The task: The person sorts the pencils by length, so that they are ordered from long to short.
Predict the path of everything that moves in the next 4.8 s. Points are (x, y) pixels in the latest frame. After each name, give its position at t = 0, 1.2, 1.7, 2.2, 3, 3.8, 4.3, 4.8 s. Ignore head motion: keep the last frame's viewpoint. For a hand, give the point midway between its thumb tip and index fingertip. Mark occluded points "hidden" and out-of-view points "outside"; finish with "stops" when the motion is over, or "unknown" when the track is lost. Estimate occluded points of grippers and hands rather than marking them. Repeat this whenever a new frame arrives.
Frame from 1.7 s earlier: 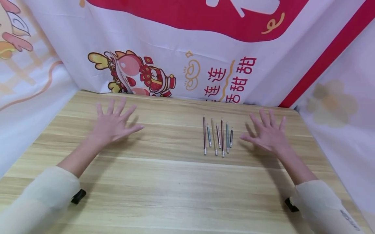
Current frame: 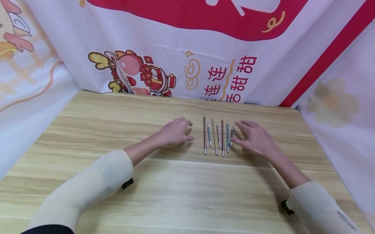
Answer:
long red striped pencil: (204, 135) (203, 133) (196, 130) (192, 129) (181, 125) (176, 124) (171, 122) (157, 121)
left hand: (190, 132) (200, 133) (193, 133) (188, 132) (178, 126) (174, 124) (169, 125) (156, 124)
right hand: (231, 130) (223, 139) (222, 143) (220, 146) (218, 151) (221, 151) (222, 147) (218, 142)

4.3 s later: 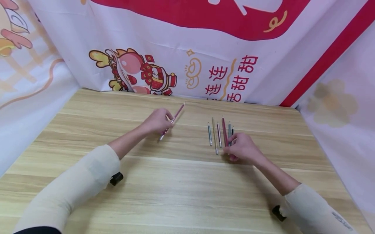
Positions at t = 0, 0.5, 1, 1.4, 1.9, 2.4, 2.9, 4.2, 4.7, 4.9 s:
long red striped pencil: (172, 122) (158, 120) (147, 119) (141, 120) (132, 122) (125, 124) (123, 127) (122, 132) stops
long red striped pencil: (226, 136) (220, 131) (218, 128) (215, 126) (213, 123) (210, 123) (206, 123) (196, 122) (189, 123) (185, 124)
left hand: (170, 124) (157, 123) (145, 123) (138, 124) (131, 125) (125, 127) (122, 128) (121, 131) (122, 128) (122, 127)
right hand: (223, 147) (219, 142) (216, 139) (215, 138) (212, 136) (209, 137) (205, 137) (194, 133) (188, 133) (185, 134)

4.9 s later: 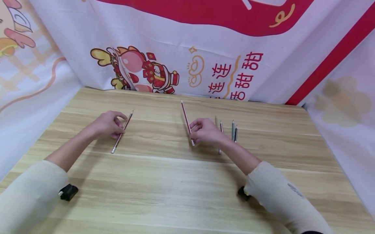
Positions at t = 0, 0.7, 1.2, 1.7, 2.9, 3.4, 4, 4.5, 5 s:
long red striped pencil: (187, 123) (177, 122) (172, 124) (166, 126) (154, 127) (151, 128) (146, 129) (140, 131) (139, 131)
right hand: (187, 133) (177, 131) (170, 133) (164, 134) (152, 136) (148, 136) (142, 135) (135, 138) (134, 138)

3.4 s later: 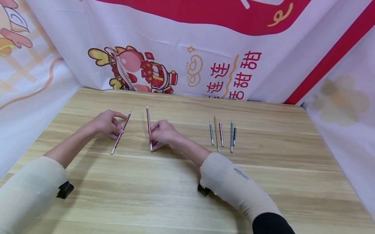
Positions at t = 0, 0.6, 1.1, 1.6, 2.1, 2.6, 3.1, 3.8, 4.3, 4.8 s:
long red striped pencil: (149, 128) (145, 129) (139, 131) stops
right hand: (146, 136) (140, 135) (134, 138) (132, 138) (134, 140) (132, 135) (129, 135) (129, 136) (127, 135) (141, 134)

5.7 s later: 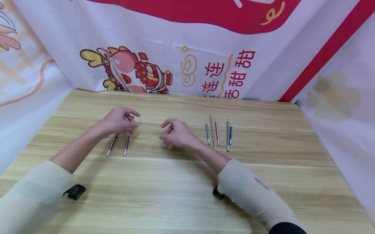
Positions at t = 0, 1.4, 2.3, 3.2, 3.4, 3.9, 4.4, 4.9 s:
left hand: (136, 121) (172, 125) (194, 129) (209, 129) stops
right hand: (158, 133) (192, 128) (212, 130) (223, 130) stops

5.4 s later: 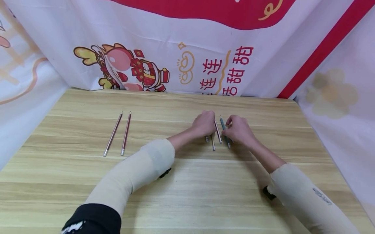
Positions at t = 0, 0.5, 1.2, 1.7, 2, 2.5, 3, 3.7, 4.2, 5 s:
long yellow pencil: (212, 134) (211, 133) (211, 132) (208, 131) (205, 131) (201, 129) (195, 131) (184, 130) (173, 130) (163, 128)
long teal pencil: (225, 131) (226, 132) (225, 131) (225, 130) (223, 130) (222, 129) (221, 130) (215, 129) (209, 130) (201, 131)
left hand: (209, 127) (210, 126) (212, 125) (212, 124) (209, 123) (207, 123) (201, 123) (190, 122) (181, 122) (168, 122)
right hand: (222, 129) (222, 129) (222, 128) (221, 127) (220, 126) (220, 126) (217, 126) (213, 126) (207, 127) (199, 127)

